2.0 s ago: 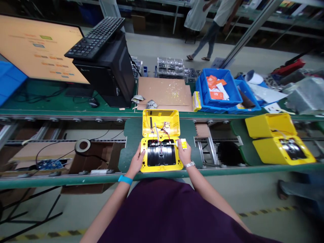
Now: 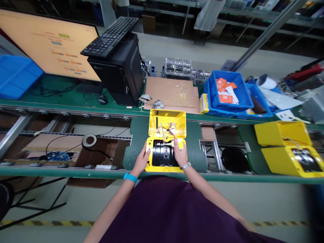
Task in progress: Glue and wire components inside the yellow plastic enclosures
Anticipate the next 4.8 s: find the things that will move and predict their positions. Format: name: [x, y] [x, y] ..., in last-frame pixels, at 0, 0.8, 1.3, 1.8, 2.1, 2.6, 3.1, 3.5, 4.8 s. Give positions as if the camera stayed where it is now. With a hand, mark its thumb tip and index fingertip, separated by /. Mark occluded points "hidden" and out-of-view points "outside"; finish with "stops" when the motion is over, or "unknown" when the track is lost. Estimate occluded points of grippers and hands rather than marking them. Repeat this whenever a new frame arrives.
small yellow glue bottle: [180, 144] [176, 144] [176, 144] [175, 144] [183, 142] [209, 151] [200, 148] [192, 143] hidden
left hand: [149, 150]/[146, 142] [149, 150]/[146, 142] [149, 150]/[146, 142] [149, 150]/[146, 142] [149, 150]/[146, 142] [149, 149]/[147, 143] [142, 161]/[140, 157] [130, 196]/[128, 193] [127, 224]/[128, 226]
right hand: [176, 141]/[173, 141] [171, 142]/[170, 142] [171, 141]/[170, 143] [169, 142]/[169, 142] [180, 138]/[176, 141] [214, 151]/[209, 147] [202, 145]/[201, 141] [193, 138]/[193, 134] unknown

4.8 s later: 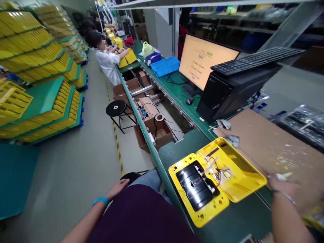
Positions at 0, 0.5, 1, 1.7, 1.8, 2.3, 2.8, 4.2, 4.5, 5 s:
black tape strip with pale backing: hidden hidden [138, 128] [122, 121] [115, 121] [99, 120] [135, 133] [152, 133] [151, 133] [147, 132]

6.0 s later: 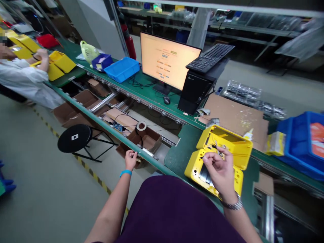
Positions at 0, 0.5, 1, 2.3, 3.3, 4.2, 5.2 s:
left hand: [137, 152]/[133, 152] [139, 152]/[135, 153] [166, 145]/[163, 141] [233, 154]/[236, 155] unknown
right hand: [204, 159]/[216, 149] [234, 158]/[245, 156] [240, 161]/[248, 162] [238, 155]/[243, 159] [268, 181]/[281, 184] [255, 168]/[257, 167] [212, 147]/[210, 147]

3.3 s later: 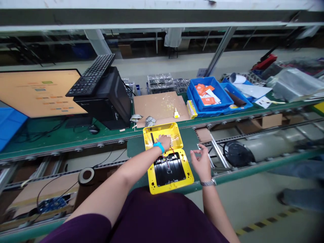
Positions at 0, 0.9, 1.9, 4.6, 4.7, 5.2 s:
yellow plastic enclosure: outside outside outside [71, 186] [86, 180] [147, 164]
green conveyor pallet: outside outside outside [120, 169] [132, 166] [116, 166]
right hand: [191, 151]/[199, 145] [180, 149]/[184, 144] [153, 151]/[152, 152] unknown

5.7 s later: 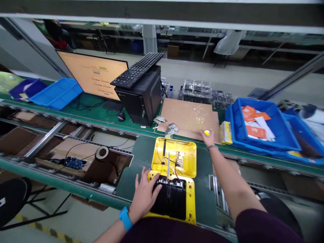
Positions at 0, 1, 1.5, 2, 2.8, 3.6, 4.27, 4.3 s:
yellow plastic enclosure: [171, 178] [173, 202] [148, 213] [135, 220] [134, 222] [148, 228] [152, 224] [152, 224]
small yellow glue bottle: [202, 137] [194, 154] [173, 147] [173, 147] [170, 149] [198, 199] [195, 198] [195, 198]
left hand: [158, 184]/[159, 173] [157, 165]/[158, 164] [156, 166]/[158, 165] [156, 168]/[158, 166] [156, 168]/[158, 167] [156, 188]/[155, 172] stops

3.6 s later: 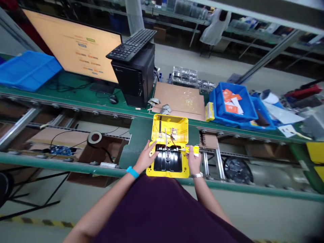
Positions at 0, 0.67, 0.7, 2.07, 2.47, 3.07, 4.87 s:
yellow plastic enclosure: [169, 145] [170, 145] [169, 145] [168, 145] [168, 145] [167, 145] [158, 152]
small yellow glue bottle: [193, 150] [190, 150] [190, 150] [178, 149] [177, 149] [174, 150] [174, 120]
left hand: [158, 152]/[156, 141] [157, 152]/[156, 141] [158, 152]/[156, 141] [157, 152]/[156, 142] [157, 152]/[156, 141] [157, 152]/[156, 141] [83, 172]/[86, 173]
right hand: [191, 146]/[186, 147] [186, 148]/[183, 148] [186, 148]/[184, 148] [173, 146]/[172, 145] [172, 147]/[170, 146] [169, 148]/[168, 147] [146, 128]/[146, 123]

